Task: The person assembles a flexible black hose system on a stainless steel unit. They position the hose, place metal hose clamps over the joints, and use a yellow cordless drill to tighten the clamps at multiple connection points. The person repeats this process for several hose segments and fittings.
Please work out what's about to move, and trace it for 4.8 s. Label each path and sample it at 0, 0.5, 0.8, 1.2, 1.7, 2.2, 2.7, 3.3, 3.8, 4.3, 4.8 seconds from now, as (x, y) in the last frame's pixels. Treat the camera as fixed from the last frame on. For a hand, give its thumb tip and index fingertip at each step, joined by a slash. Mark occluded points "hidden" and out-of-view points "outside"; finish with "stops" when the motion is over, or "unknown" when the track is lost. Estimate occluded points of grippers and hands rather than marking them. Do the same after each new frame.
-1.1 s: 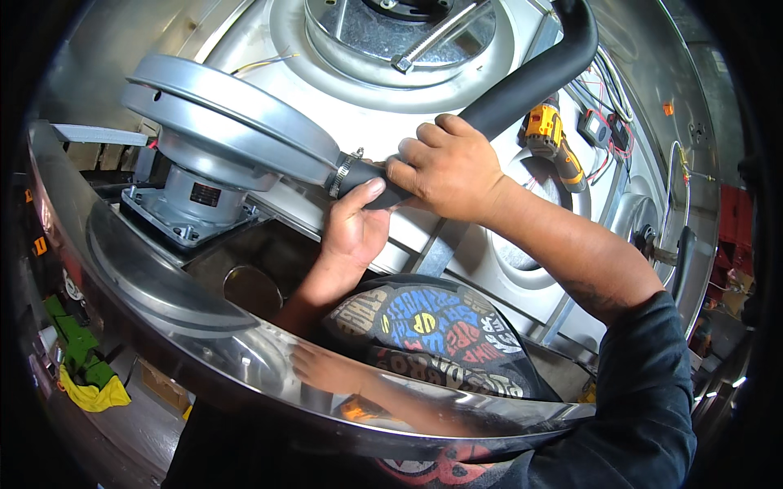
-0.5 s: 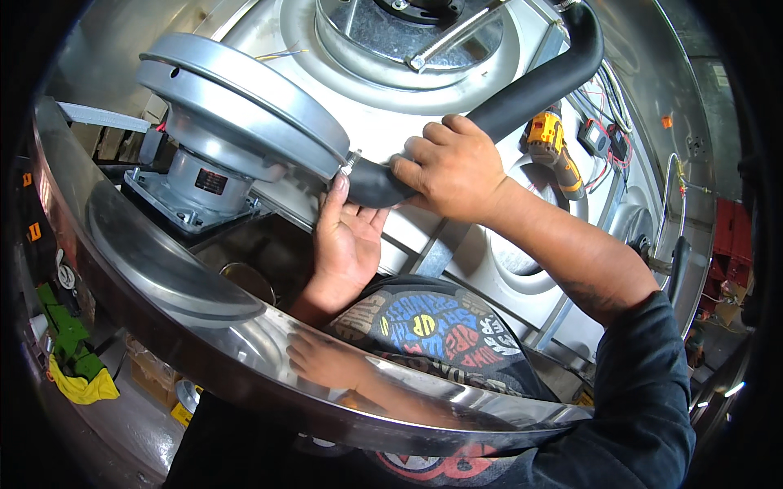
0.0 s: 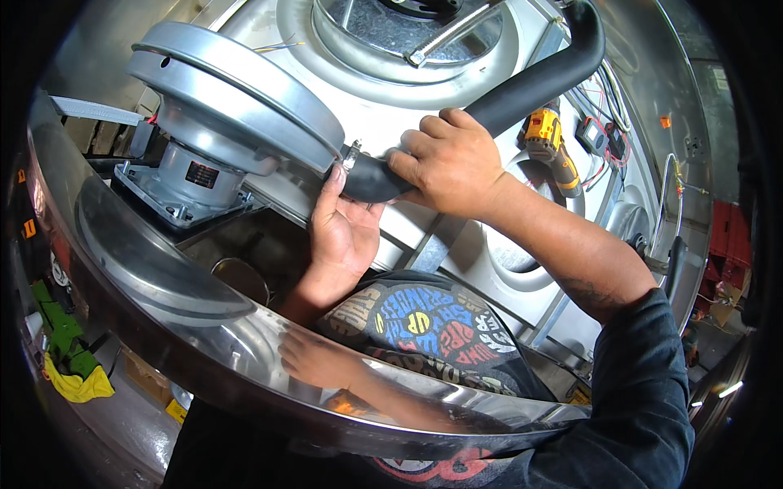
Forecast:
yellow cordless drill: (549, 144) (549, 144) (549, 144) (549, 144) (549, 144) (545, 135) (543, 135) (575, 255) (393, 253) (385, 247) (389, 246)
black rubber hose: (495, 111) (497, 111) (496, 112) (495, 110) (496, 109) (484, 122) (487, 118) (493, 115) (504, 109) (496, 115) (497, 114)
metal hose clamp: (349, 160) (343, 159) (357, 165) (354, 161) (352, 164) (350, 160) (351, 159) (359, 159) (368, 167) (364, 168) (361, 164)
left hand: (338, 166)/(351, 150) (337, 167)/(355, 144) (347, 170)/(361, 148) (350, 167)/(359, 156) (362, 174)/(361, 149) (361, 174)/(363, 150) (360, 170)/(360, 150) (366, 173)/(371, 155) (358, 173)/(390, 169) (346, 169)/(387, 166) (346, 171)/(386, 164)
right hand: (408, 190)/(404, 164) (407, 188)/(400, 163) (407, 191)/(398, 161) (407, 192)/(406, 164) (407, 193)/(399, 160) (543, 188)/(544, 161) (545, 160)/(561, 125) (541, 313)/(548, 253) (447, 296)/(436, 205) (443, 286)/(428, 207) (447, 278)/(443, 198)

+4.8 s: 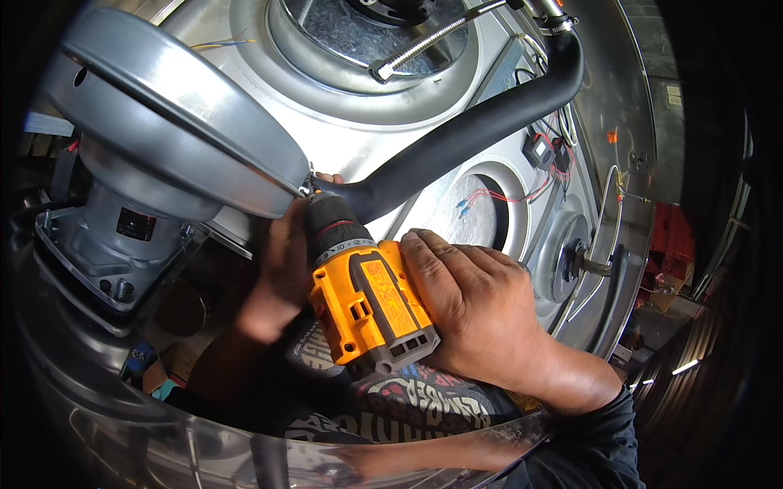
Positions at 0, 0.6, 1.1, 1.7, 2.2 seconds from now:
yellow cordless drill: (365, 300) (359, 302) (358, 302) (357, 299) (375, 270)
black rubber hose: (462, 137) (454, 141) (453, 142) (455, 141) (473, 125)
left hand: (295, 195)/(337, 185) (354, 235)/(338, 196) (357, 238)/(341, 200) (309, 193)/(334, 185) (322, 197)/(328, 175)
right hand: (412, 313)/(409, 233) (405, 309)/(389, 229) (407, 311)/(388, 227) (405, 312)/(387, 219) (444, 260)/(408, 195)

